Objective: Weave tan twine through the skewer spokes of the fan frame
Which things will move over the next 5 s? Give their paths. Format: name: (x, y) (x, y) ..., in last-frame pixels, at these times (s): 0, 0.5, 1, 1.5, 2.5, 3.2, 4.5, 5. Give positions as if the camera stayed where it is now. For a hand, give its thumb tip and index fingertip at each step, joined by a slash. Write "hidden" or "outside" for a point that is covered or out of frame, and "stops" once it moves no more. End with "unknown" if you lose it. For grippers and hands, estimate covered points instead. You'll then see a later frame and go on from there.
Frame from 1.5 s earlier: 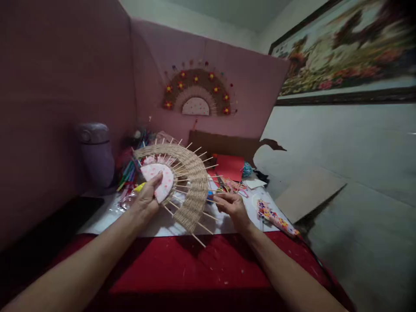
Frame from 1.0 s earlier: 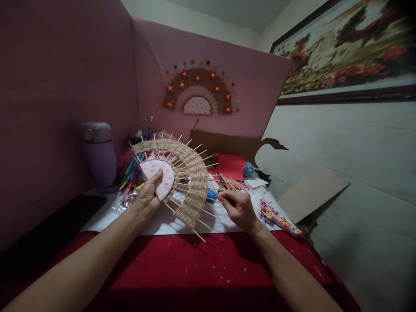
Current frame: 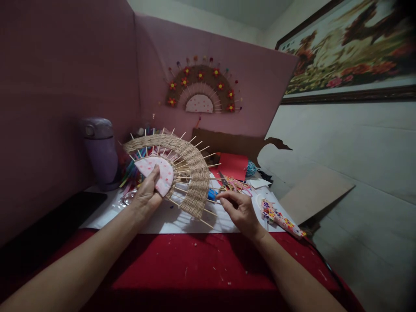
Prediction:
semicircular twine and skewer fan: (174, 168) (183, 169) (177, 163) (173, 161) (178, 156) (185, 151) (181, 155) (181, 155)
left hand: (160, 167)/(163, 162) (172, 172)/(173, 165) (170, 169)/(174, 166) (167, 168)/(168, 165) (176, 163)/(179, 161) (183, 154)/(186, 154) (179, 160)/(181, 159) (178, 160)/(179, 159)
right hand: (221, 199)/(217, 201) (220, 194)/(218, 194) (220, 193)/(217, 193) (222, 197)/(224, 206) (230, 197)/(225, 193) (227, 193)/(223, 192) (231, 190)/(230, 188) (238, 184)/(237, 184)

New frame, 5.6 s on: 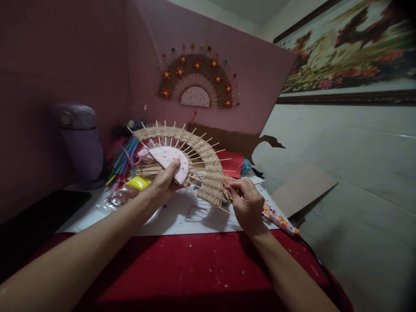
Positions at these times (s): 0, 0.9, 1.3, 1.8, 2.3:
semicircular twine and skewer fan: (186, 159) (184, 160) (191, 167) (196, 173) (190, 171)
left hand: (181, 163)/(184, 162) (178, 161)/(180, 161) (186, 165)/(187, 166) (188, 170)/(192, 169) (181, 165)/(184, 165)
right hand: (229, 187)/(229, 188) (239, 180)/(238, 181) (239, 180)/(237, 181) (232, 184)/(229, 183) (234, 181)/(232, 181)

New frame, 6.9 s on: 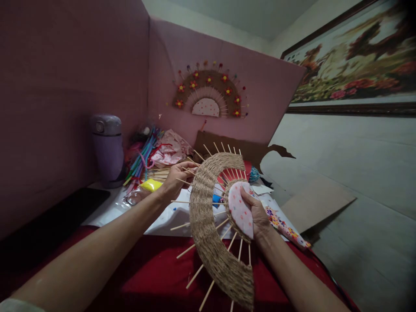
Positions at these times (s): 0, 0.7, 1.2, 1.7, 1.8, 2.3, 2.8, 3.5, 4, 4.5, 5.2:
semicircular twine and skewer fan: (221, 212) (224, 212) (223, 212) (223, 211) (223, 211) (224, 211) (225, 208) (228, 204) stops
left hand: (201, 169)/(201, 169) (186, 157)/(196, 167) (195, 169)/(197, 167) (193, 171)/(197, 171) (193, 171)/(197, 172) (201, 170)/(198, 175) (190, 154)/(195, 174) (191, 157)/(200, 179) (200, 163)/(199, 179) (204, 172)/(198, 182) (205, 176)/(196, 187)
right hand: (238, 191)/(233, 192) (242, 189)/(238, 190) (241, 189)/(237, 190) (242, 189)/(238, 190) (242, 189)/(238, 190) (242, 189)/(238, 190) (244, 188)/(239, 189) (248, 187)/(244, 187) stops

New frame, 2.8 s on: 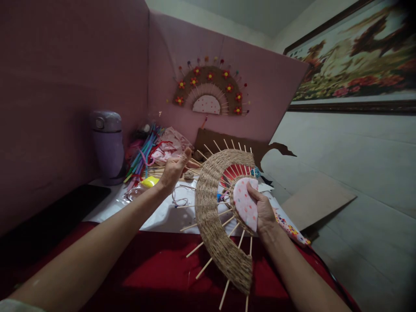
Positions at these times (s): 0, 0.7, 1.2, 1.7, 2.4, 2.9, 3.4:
left hand: (190, 150)/(196, 171) (192, 154)/(200, 176) (200, 160)/(200, 176) (204, 168)/(199, 179) (205, 173)/(196, 184) (205, 173)/(197, 184) (205, 174)/(202, 181)

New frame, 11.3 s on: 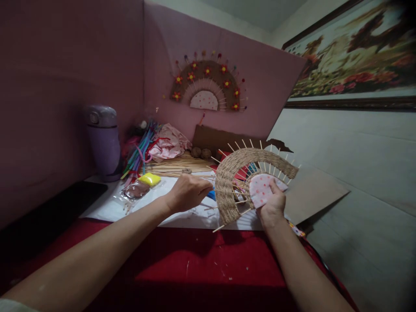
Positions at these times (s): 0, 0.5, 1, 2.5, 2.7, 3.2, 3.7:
left hand: (209, 188)/(205, 194) (211, 190)/(205, 195) (212, 192)/(215, 193) (215, 199)/(220, 201) (217, 200)/(214, 205) (219, 201)/(215, 204) (217, 196)/(212, 197)

